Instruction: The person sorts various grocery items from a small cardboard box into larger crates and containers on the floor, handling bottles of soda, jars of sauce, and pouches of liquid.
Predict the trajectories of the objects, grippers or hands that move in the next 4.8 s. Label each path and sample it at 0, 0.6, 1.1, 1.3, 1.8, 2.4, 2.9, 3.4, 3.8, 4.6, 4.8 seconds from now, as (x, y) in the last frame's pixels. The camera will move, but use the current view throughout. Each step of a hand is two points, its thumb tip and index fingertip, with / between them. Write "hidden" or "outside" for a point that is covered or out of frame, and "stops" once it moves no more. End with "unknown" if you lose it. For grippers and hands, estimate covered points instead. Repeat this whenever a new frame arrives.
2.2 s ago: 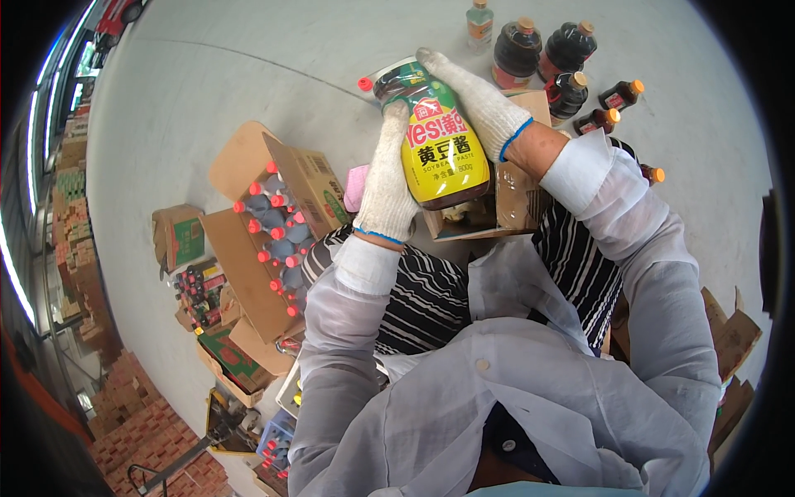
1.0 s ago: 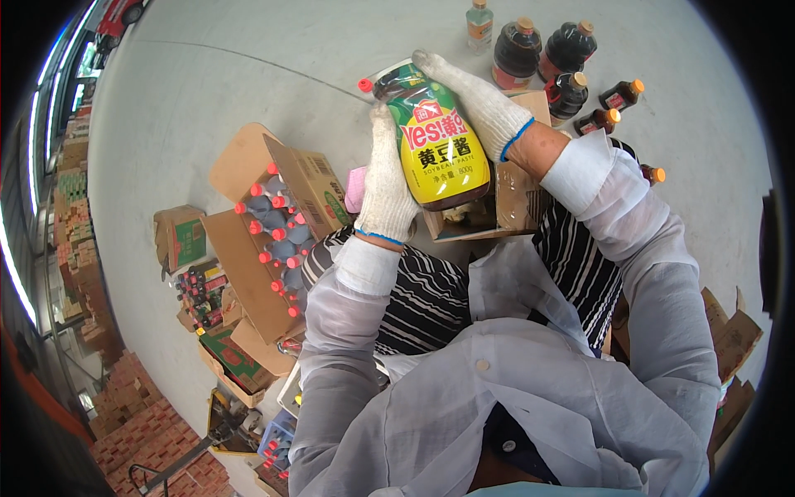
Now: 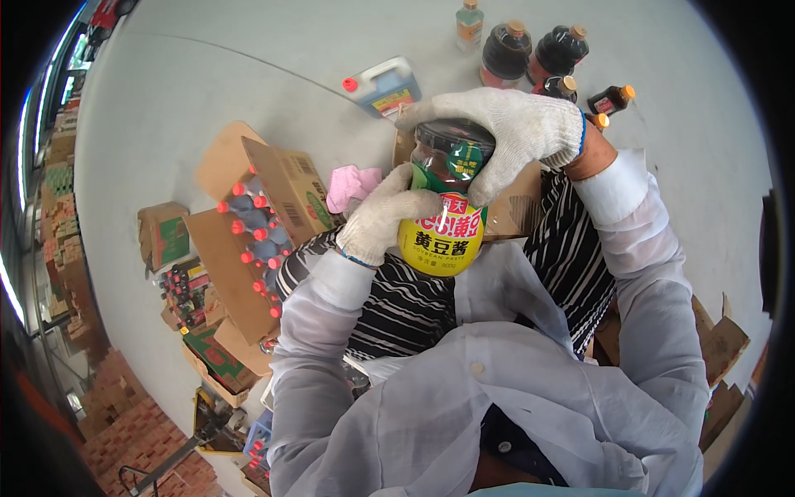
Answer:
yellow-labelled soybean paste jar: (446, 196) (451, 196) (467, 48) (455, 35) (438, 63) (440, 82) (447, 69) stops
left hand: (436, 198)/(445, 166) (449, 207)/(458, 164) (270, 90)/(324, 72) (260, 91)/(311, 72) (259, 96)/(306, 74) (279, 93)/(330, 76) (265, 86)/(305, 66) (299, 92)/(325, 77) (369, 119)/(363, 112) (382, 174)/(372, 154) (377, 173)/(365, 150)
right hand: (473, 193)/(409, 125) (486, 212)/(434, 141) (480, 51)/(493, 2) (461, 38)/outside (443, 74)/(440, 36) (454, 86)/(435, 67) (440, 33)/(435, 10) (480, 156)/(474, 124) (485, 179)/(505, 135) (484, 149)/(521, 130) (476, 157)/(516, 129)

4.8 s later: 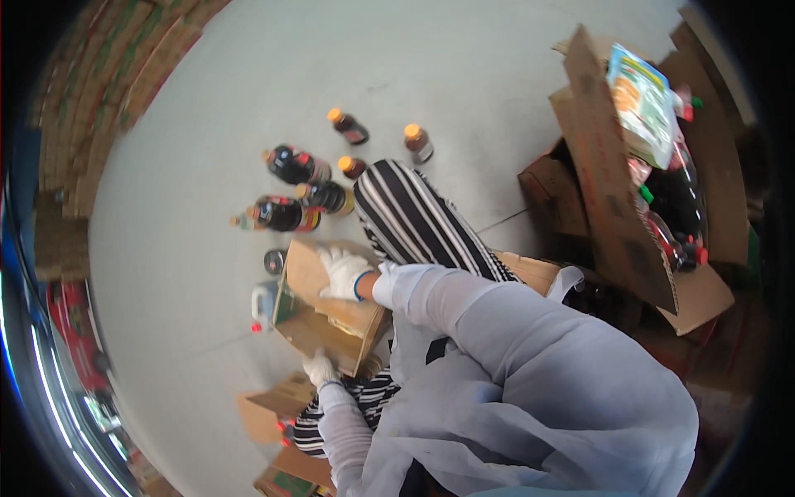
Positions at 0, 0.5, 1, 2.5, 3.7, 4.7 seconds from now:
left hand: (320, 349)/(304, 344) (314, 349)/(299, 346) (317, 353)/(287, 356) (358, 296)/(360, 297) (370, 304)/(370, 304) (366, 301)/(370, 301)
right hand: (324, 297)/(322, 251) (349, 313)/(331, 263) (360, 315)/(331, 270) (346, 272)/(338, 225) (346, 299)/(327, 285) (346, 297)/(339, 290)

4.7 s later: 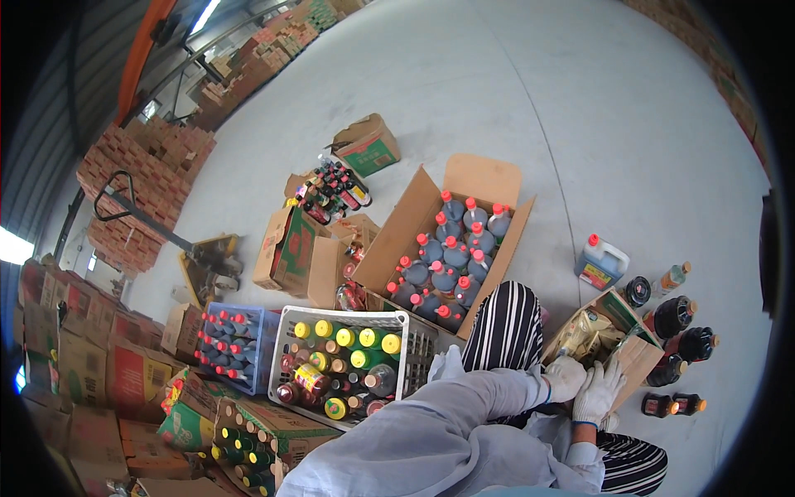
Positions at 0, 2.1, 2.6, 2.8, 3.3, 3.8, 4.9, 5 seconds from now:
left hand: (577, 382)/(573, 382) (576, 382)/(572, 380) (577, 381)/(571, 380) (577, 382)/(571, 381) (573, 379)/(567, 377) (569, 373)/(564, 366) (572, 363)/(567, 355) (573, 363)/(567, 356)

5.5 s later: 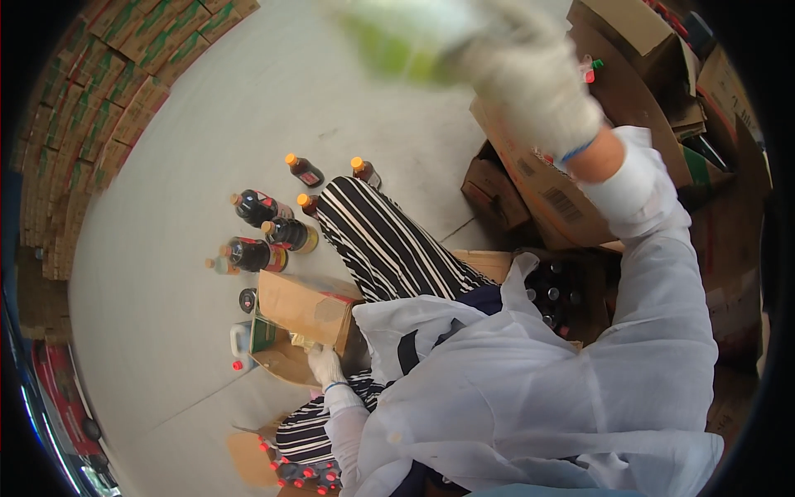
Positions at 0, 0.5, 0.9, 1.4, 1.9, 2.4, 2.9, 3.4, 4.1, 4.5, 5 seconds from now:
blue and white pouch: (404, 35) (305, 368) (282, 394) (289, 366) (297, 346) (303, 345) (307, 335) (302, 338) hidden hidden hidden
large dark sauce bottle with red label: (599, 142) (599, 142) (599, 142) (599, 142) (599, 142) (599, 142) (599, 142) (599, 142) (587, 126) stops
left hand: (327, 337)/(329, 338) (327, 344)/(321, 342) (297, 363)/(298, 347) (264, 391)/(272, 363) (303, 355)/(274, 357) (303, 354)/(280, 349) (336, 337)/(335, 340) (329, 346)/(327, 349) (323, 357)/(318, 360) stops
right hand: (459, 72)/(436, 22) (330, 365)/(320, 357) (318, 392)/(306, 388) (327, 366)/(320, 367) (357, 357)/(346, 353) (367, 340)/(362, 335) (340, 332)/(333, 322) (531, 62)/(536, 29) (602, 165)/(615, 134) (598, 162)/(615, 135) (594, 159)/(615, 133)

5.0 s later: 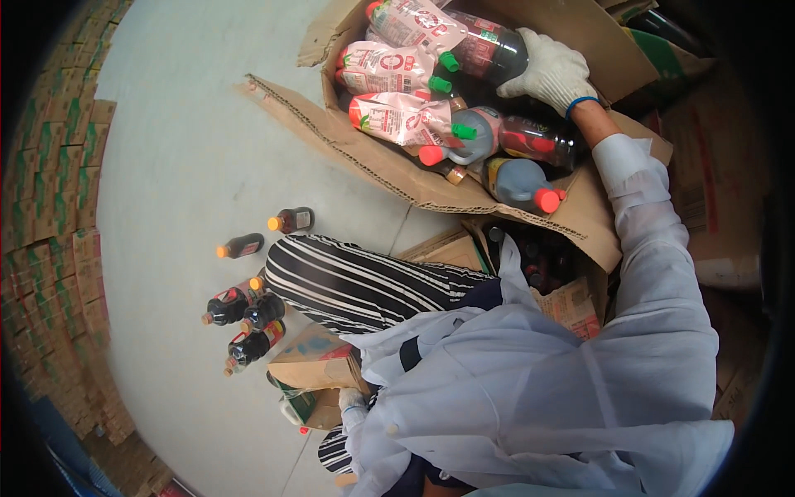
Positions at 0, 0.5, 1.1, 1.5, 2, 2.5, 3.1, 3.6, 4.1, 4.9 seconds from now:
pink ketchup pouches with green caps: (400, 52) (400, 52) (400, 52) (392, 50) (376, 55) (335, 28) (273, 461) (314, 425) (318, 421) (320, 414)
left hand: (359, 385)/(357, 388) (365, 377)/(364, 379) (357, 372)/(353, 372) (362, 373)/(355, 375) (359, 372)/(353, 371) (355, 369)/(353, 370) (319, 410)/(319, 400) (343, 419)/(320, 404) (345, 416)/(328, 402) (345, 413)/(326, 399)
right hand: (511, 87)/(523, 37) (517, 86)/(526, 34) (479, 73)/(475, 12) (441, 71)/(394, 51) (385, 30)/(373, 21) outside (246, 421)/(238, 415) (289, 403)/(292, 395) (296, 397)/(295, 385) (298, 390)/(295, 375)

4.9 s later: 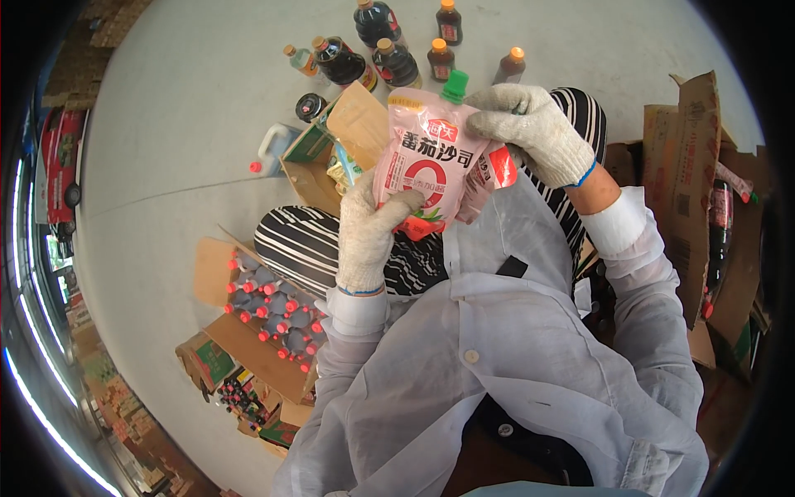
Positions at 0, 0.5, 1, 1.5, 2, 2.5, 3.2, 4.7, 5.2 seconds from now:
pink ketchup pouches with green caps: (435, 162) (482, 131) hidden (726, 180) (729, 186) (620, 168) (347, 185) (325, 172) (315, 179)
left hand: (417, 199)/(412, 165) (390, 163)/(397, 142) (310, 125)/(316, 123) (323, 144)/(324, 146) (411, 163)/(363, 155) (398, 163)/(363, 160) (296, 171)/(306, 162) (359, 178)/(358, 163) (347, 197)/(349, 192)
right hand: (472, 118)/(460, 110) (525, 113)/(522, 105) unknown

